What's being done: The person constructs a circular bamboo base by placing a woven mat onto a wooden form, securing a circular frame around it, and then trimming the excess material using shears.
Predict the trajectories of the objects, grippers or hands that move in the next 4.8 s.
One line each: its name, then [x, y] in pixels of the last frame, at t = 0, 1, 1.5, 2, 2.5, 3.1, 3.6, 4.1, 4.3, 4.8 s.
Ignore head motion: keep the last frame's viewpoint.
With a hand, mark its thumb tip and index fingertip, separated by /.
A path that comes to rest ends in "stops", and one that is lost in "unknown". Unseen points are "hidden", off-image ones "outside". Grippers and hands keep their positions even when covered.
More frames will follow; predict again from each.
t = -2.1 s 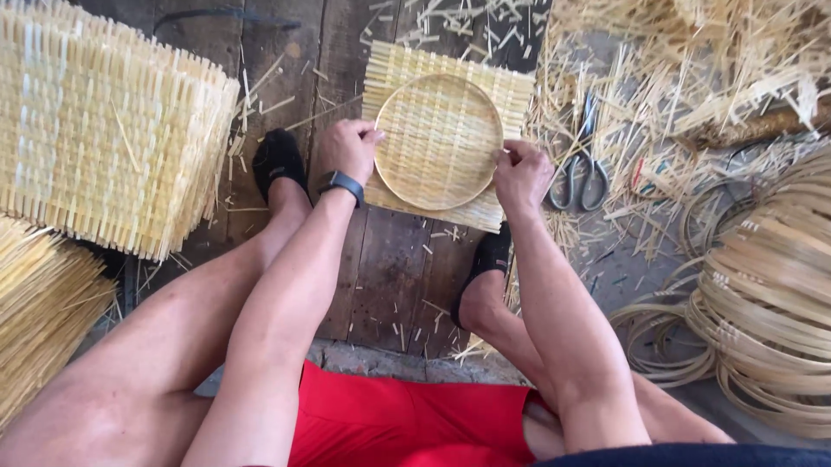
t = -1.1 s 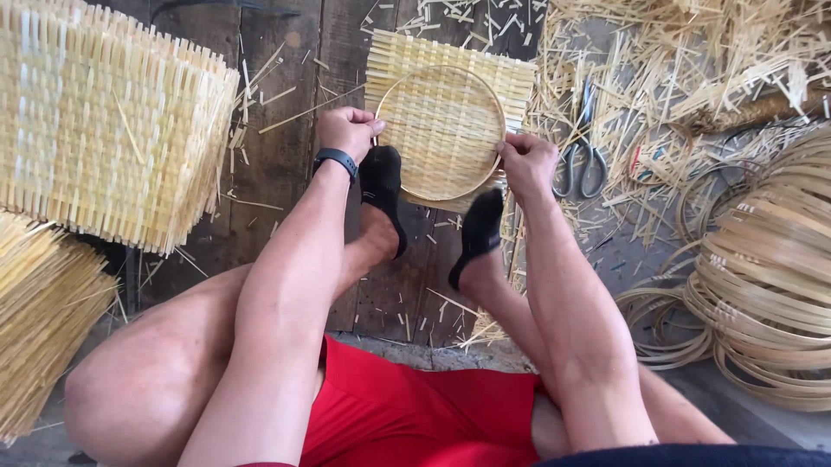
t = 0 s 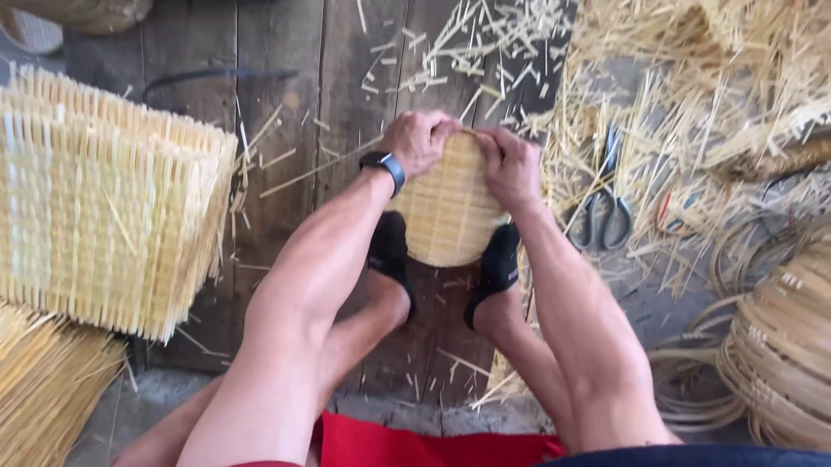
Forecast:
woven bamboo mat: [449, 197] [435, 211] [446, 188] [458, 206] [465, 209] [464, 196] stops
round wooden form with handle: hidden [430, 201] [441, 186] [455, 207] [464, 208] stops
large metal shears: [604, 192] [604, 192] [641, 195] [546, 228] [545, 211] [551, 196] [543, 198] [551, 199] [540, 191] [542, 197]
left hand: [457, 120]/[456, 121] [396, 254]/[409, 243] [461, 211]/[451, 170] [481, 227]/[446, 165] [484, 233]/[478, 167] [486, 222]/[470, 154] [451, 233]/[495, 177] [465, 243]/[492, 177] [480, 229]/[454, 159] [450, 238]/[481, 166]
right hand: [484, 137]/[483, 127] [574, 241]/[590, 229] [581, 219]/[582, 220] [531, 238]/[562, 220] [542, 219]/[565, 210] [540, 211]/[570, 198] [545, 204]/[568, 193] [553, 217]/[573, 194] [537, 209]/[570, 187] [543, 204]/[570, 185]

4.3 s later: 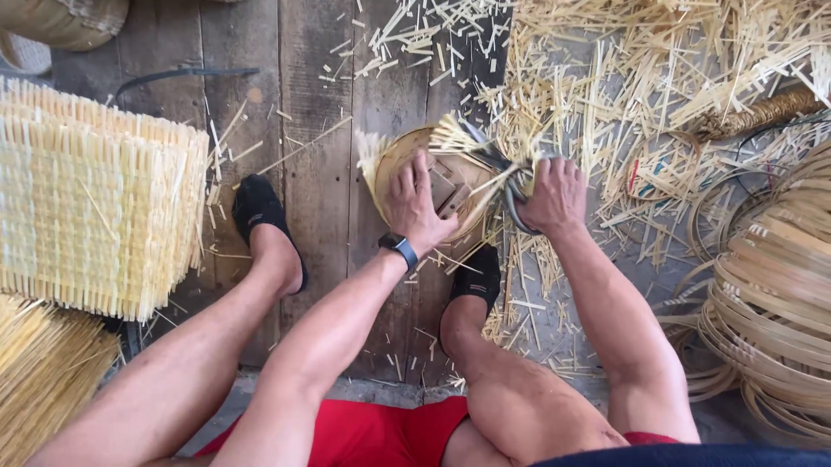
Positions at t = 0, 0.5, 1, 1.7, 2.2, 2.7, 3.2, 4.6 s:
woven bamboo mat: [431, 183] [437, 184] [434, 184] [433, 183] hidden hidden hidden [465, 155]
round wooden form with handle: [434, 185] [438, 191] [434, 187] [431, 185] [432, 186] [442, 206] [439, 208] [479, 168]
large metal shears: [506, 171] [513, 177] [520, 175] [512, 171] [530, 158] [592, 171] stops
left hand: [456, 216]/[420, 147] [430, 227]/[449, 153] [450, 223]/[440, 145] [424, 225]/[462, 159] [449, 230]/[469, 173] [449, 147]/[444, 147] [403, 150]/[400, 150] [440, 185]/[437, 156]
right hand: [518, 193]/[550, 168] [525, 188]/[552, 167] [531, 187]/[554, 162] [526, 190]/[548, 172] [549, 182]/[566, 184] [498, 197]/[503, 194] [490, 213]/[498, 213] [452, 210]/[478, 179]

